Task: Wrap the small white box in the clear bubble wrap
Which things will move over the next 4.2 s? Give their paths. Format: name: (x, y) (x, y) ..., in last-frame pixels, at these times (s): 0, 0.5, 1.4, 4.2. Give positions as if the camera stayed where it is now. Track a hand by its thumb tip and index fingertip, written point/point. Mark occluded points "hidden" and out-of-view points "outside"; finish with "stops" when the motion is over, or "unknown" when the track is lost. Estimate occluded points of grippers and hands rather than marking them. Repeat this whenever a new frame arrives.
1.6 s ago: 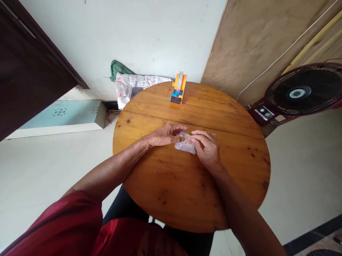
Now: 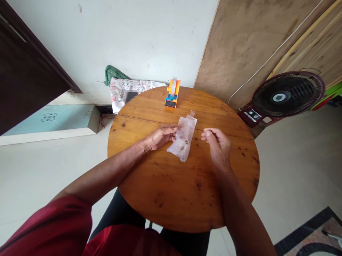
left hand: (179, 130)/(182, 130) (179, 130)/(183, 129) (167, 130)/(168, 129) (185, 183)/(187, 172)
right hand: (207, 132)/(204, 132) (198, 135)/(196, 137) (204, 132)/(203, 136) (175, 128)/(177, 135)

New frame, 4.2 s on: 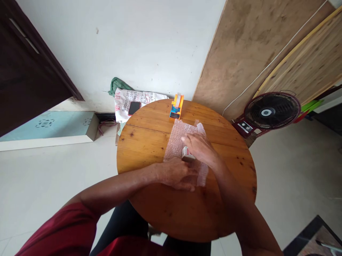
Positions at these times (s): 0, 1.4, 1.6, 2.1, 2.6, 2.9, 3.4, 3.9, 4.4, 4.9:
small white box with red logo: (188, 154) (188, 154) (188, 154) (188, 154) (188, 154) (188, 154) (190, 153) (194, 153) (221, 156) (221, 156)
clear bubble wrap sheet: (186, 151) (186, 155) (186, 154) (186, 154) (186, 155) (183, 157) (183, 155) (185, 154) (182, 154) (180, 153)
left hand: (193, 191)/(194, 180) (177, 144)/(184, 134) (179, 146)/(187, 138) (181, 148)/(188, 139) (182, 148)/(188, 139) (180, 151)/(187, 147) (180, 156)/(184, 150) (185, 161)/(191, 143) (187, 168)/(189, 147) (185, 166)/(188, 147)
right hand: (182, 139)/(183, 146) (197, 142)/(200, 136) (198, 143)/(201, 137) (200, 146)/(198, 138) (206, 146)/(202, 143) (196, 152)/(190, 152) (180, 162)/(175, 158) (196, 157)/(196, 154) (217, 153)/(214, 147) (187, 156)/(183, 152)

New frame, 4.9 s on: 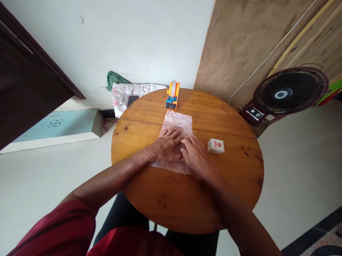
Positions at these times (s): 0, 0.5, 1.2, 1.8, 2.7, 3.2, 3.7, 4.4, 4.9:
small white box with red logo: (216, 146) (216, 146) (216, 146) (216, 146) (216, 146) (216, 143) (164, 159) (185, 141) (179, 143)
clear bubble wrap sheet: (176, 144) (178, 143) (179, 144) (179, 144) (174, 142) (172, 141) (172, 138) (174, 141) (174, 141)
left hand: (182, 158)/(185, 137) (184, 146)/(181, 137) (180, 142)/(174, 126) (182, 164)/(188, 140) (180, 164)/(188, 141) (178, 161)/(186, 146) (179, 157)/(185, 144) (177, 158)/(188, 144) (174, 138)/(181, 137)
right hand: (183, 148)/(180, 143) (189, 138)/(190, 134) (188, 136)/(194, 127) (191, 136)/(193, 127) (210, 135)/(210, 125) (216, 147)/(215, 140) (171, 168)/(168, 148) (185, 141)/(186, 137) (183, 149)/(182, 133)

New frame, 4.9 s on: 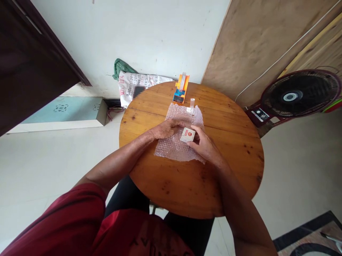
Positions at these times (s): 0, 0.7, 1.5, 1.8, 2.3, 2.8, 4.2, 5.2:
small white box with red logo: (188, 136) (185, 136) (185, 135) (186, 134) (187, 135) (187, 135) (194, 144) (194, 144)
clear bubble wrap sheet: (181, 134) (181, 134) (181, 134) (181, 134) (181, 134) (182, 132) (183, 135) (187, 128)
left hand: (181, 131)/(188, 131) (180, 131)/(189, 131) (180, 130)/(191, 128) (180, 137)/(193, 132) (185, 141)/(194, 133) (184, 141)/(193, 134) (184, 131)/(188, 125) (184, 140)/(183, 140)
right hand: (188, 143)/(188, 127) (188, 142)/(187, 126) (190, 142)/(189, 126) (190, 141)/(187, 129) (192, 142)/(190, 125) (196, 138)/(194, 124) (198, 135)/(195, 123) (197, 131)/(195, 122)

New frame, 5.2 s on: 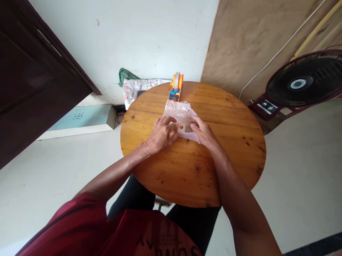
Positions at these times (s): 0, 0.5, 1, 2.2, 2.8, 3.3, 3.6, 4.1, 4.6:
clear bubble wrap sheet: (180, 122) (179, 121) (180, 126) (182, 129) (183, 129) (183, 129) (183, 128) stops
left hand: (177, 133)/(176, 134) (182, 127)/(179, 128) (183, 132)/(178, 134) stops
right hand: (191, 125)/(189, 117) (187, 125)/(185, 125) (188, 134)/(190, 138) (188, 132)/(189, 136) (186, 133)/(187, 134) (186, 135)/(189, 135) (186, 133)/(190, 136) (187, 134)/(187, 131) (185, 134)/(183, 137)

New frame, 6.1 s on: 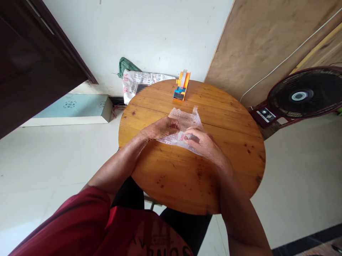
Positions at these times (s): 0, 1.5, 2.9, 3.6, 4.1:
small white box with red logo: (183, 137) (183, 137) (187, 137) (190, 138) (191, 140)
clear bubble wrap sheet: (182, 130) (183, 130) (188, 130) (191, 132) (191, 132)
left hand: (178, 133)/(178, 133) (173, 136)/(170, 130) (179, 134)/(176, 134) (189, 137)/(183, 137) (182, 139)/(187, 143)
right hand: (188, 139)/(183, 138) (186, 139)/(181, 135) (186, 139)/(181, 136) (186, 140)/(181, 136) (187, 141)/(185, 131)

